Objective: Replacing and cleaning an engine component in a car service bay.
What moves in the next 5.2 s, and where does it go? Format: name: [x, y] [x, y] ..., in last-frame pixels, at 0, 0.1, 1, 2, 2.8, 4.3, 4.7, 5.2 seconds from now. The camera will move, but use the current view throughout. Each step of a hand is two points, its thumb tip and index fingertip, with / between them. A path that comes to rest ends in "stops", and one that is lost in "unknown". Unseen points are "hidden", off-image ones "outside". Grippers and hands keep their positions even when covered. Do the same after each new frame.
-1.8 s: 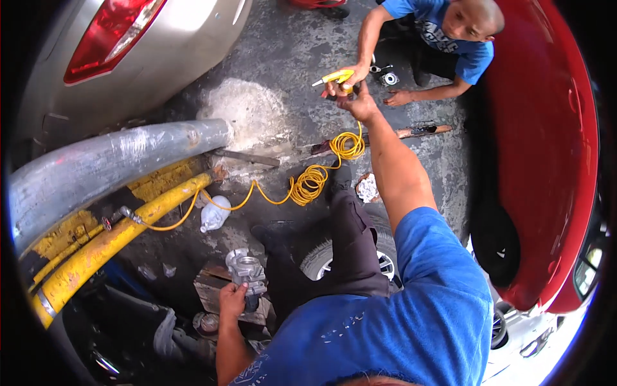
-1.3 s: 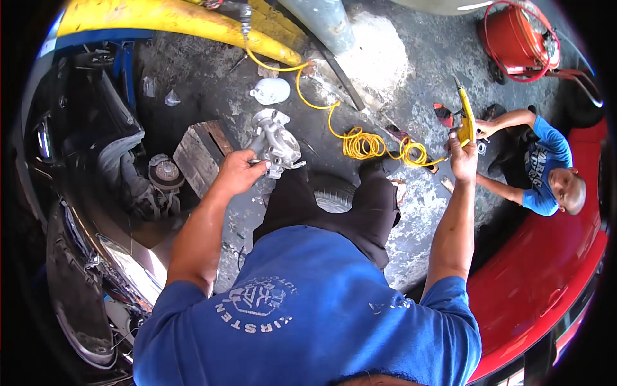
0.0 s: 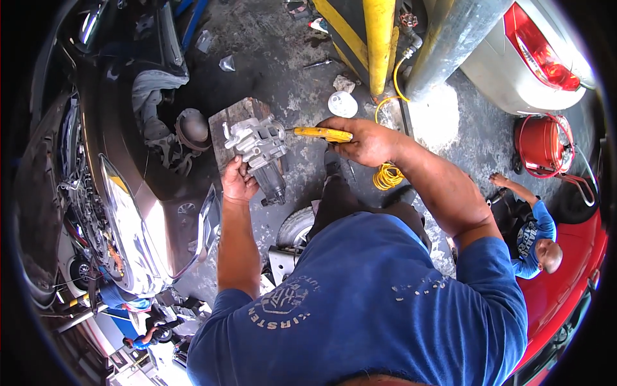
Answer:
silver metal EGR valve: [258, 150] [260, 150] [252, 148] [231, 152] [268, 247] [255, 264] [262, 263] [267, 263]
yellow air blow gun with hose: [323, 134] [320, 139] [329, 137] [203, 95] [54, 99] [93, 175] [95, 175] [98, 170]
left hand: [235, 154]/[238, 169] [237, 153]/[241, 168] [230, 156]/[234, 165] [229, 171]/[231, 166] [267, 253]/[271, 251] [254, 264]/[256, 264] [260, 265]/[266, 263] [265, 273]/[265, 262]
right hand: [341, 150]/[319, 128] [337, 151]/[316, 129] [343, 149]/[330, 132] [275, 96]/[265, 81] [57, 108]/[52, 112] [93, 169]/[95, 168] [94, 168]/[96, 169] [98, 163]/[99, 164]

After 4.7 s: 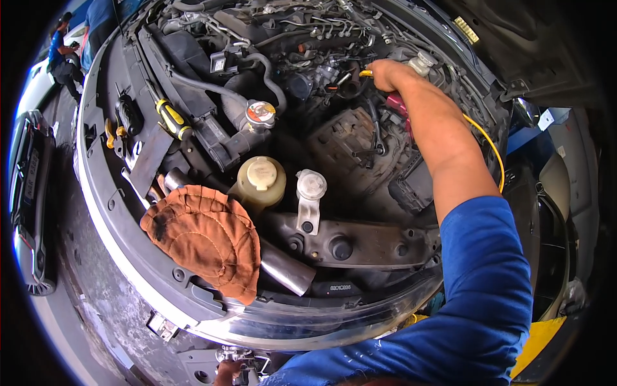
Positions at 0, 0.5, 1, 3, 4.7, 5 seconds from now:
silver metal EGR valve: [243, 361] [251, 370] [260, 377] [331, 322] [425, 341] [448, 323]
yellow air blow gun with hose: [366, 73] [365, 74] [365, 79] hidden outside hidden
left hand: [242, 364]/[243, 362] [240, 374]/[245, 363] [240, 370]/[245, 357] [329, 327]/[327, 325] [429, 339]/[420, 341] [449, 325]/[440, 329]

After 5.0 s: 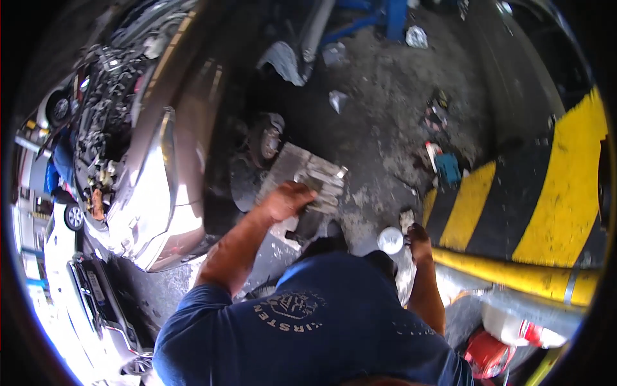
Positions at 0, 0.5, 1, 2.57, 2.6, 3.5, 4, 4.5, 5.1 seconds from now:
silver metal EGR valve: [321, 188] [231, 109] [138, 51] [157, 70] [157, 70] [174, 65] [171, 67] [170, 63] [177, 74]
round orange and green rag: [96, 203] [96, 203] [96, 203] [96, 203] [96, 198] [105, 210] [117, 174] stops
left hand: [318, 191]/[313, 201] [199, 126]/[208, 150] [123, 86]/[150, 70] [108, 197]/[103, 200] [110, 202]/[105, 204] [95, 228]/[95, 219] [106, 185]/[105, 185] [122, 129]/[123, 126] [118, 103]/[126, 96]
right hand: [411, 235]/[411, 231] [288, 103]/[262, 88] [183, 35]/[168, 39] [157, 47]/[167, 52] [158, 47]/[167, 53] [169, 45]/[181, 46] [165, 48]/[178, 50] [165, 46]/[177, 48] [167, 51]/[179, 51]

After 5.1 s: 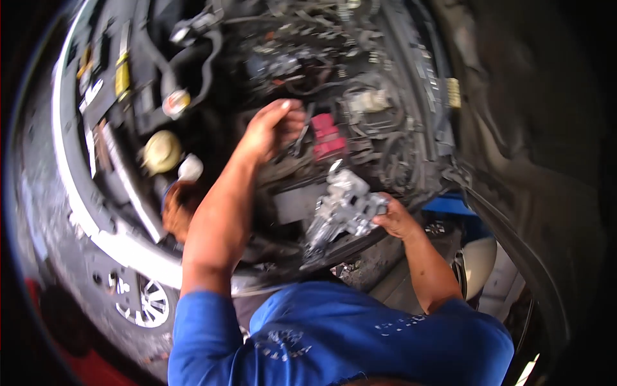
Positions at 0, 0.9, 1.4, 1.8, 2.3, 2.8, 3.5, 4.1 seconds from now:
silver metal EGR valve: [344, 207] [365, 199] [366, 193] [365, 190] [363, 192] [349, 216] stops
round orange and green rag: [179, 209] [179, 209] [179, 209] [179, 209] [179, 209] [179, 209] [197, 206] [205, 172]
flat metal gasket: hidden [436, 56] [436, 56] [433, 20] [419, 27] [357, 94] [313, 161] [225, 196]
left hand: [292, 105]/[303, 104] [329, 200]/[340, 176] [325, 203]/[338, 164] [326, 200]/[337, 161] [326, 191]/[331, 156] [326, 110]/[327, 113] [232, 226]/[220, 202] [179, 173]/[205, 139]
right hand: [375, 219]/[371, 197] [402, 141]/[403, 134] [423, 42]/[427, 44] [436, 36]/[437, 40] [428, 54]/[431, 51] [391, 122]/[392, 115] [362, 136]/[346, 138] [258, 218]/[241, 176]

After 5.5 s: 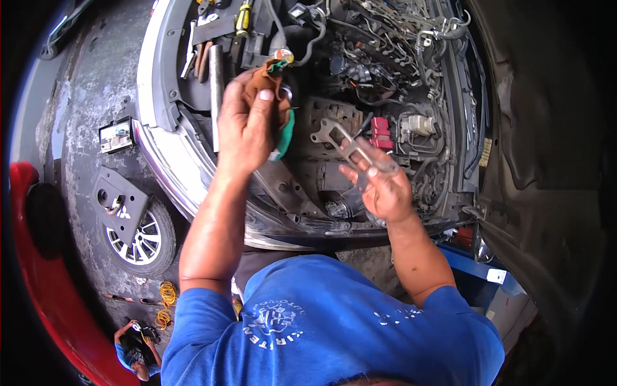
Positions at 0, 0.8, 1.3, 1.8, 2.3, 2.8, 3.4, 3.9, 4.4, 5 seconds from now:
silver metal EGR valve: [349, 203] [386, 195] [377, 194] [378, 196] [375, 197] [375, 193] [381, 169] [406, 139] [388, 103] [365, 94]
round orange and green rag: [270, 101] [231, 135] stops
flat metal gasket: [352, 152] [397, 190] [390, 185] [385, 188] [380, 189] [383, 186] [398, 169] [404, 120] [392, 109] [379, 97]
left hand: [265, 93]/[267, 77] [376, 241]/[382, 227] [382, 234]/[390, 223] [377, 233]/[385, 222] [374, 232]/[383, 222] [375, 232]/[385, 220] [383, 204]/[395, 189] [390, 152]/[407, 129] [368, 112]/[365, 92] [349, 95]/[341, 82]
right hand: [371, 171]/[359, 143] [424, 202]/[424, 198] [408, 203]/[407, 200] [404, 205]/[406, 200] [404, 204]/[397, 194] [406, 201]/[395, 194] [423, 186]/[408, 182] [431, 137]/[410, 139] [461, 135]/[461, 136] [472, 144]/[475, 141]

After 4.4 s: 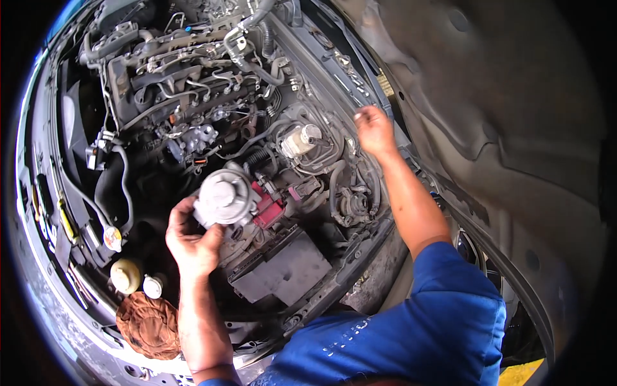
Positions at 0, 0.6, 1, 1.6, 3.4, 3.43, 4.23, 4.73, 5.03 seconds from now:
silver metal EGR valve: [227, 200] [206, 195] [205, 202] [199, 201] [214, 209] [214, 209] [206, 207] stops
flat metal gasket: [238, 197] [220, 183] [211, 176] [214, 180] [202, 172] [202, 172] [209, 168] hidden hidden
long steel bolt: hidden [370, 102] [240, 177] [224, 199] [215, 168] [216, 168] [213, 165] hidden hidden
left hand: [220, 221]/[201, 199] [193, 207]/[179, 193] [192, 212]/[179, 195] [194, 218]/[176, 197] [205, 232]/[183, 197] [206, 232]/[183, 197] [202, 230]/[179, 195] stops
right hand: [354, 118]/[355, 117] [375, 110]/[376, 105] [263, 185]/[261, 177] [235, 208]/[230, 197] [207, 156]/[202, 156] [208, 155]/[202, 155] [216, 161]/[211, 159] [238, 192]/[201, 161] [234, 208]/[199, 165]

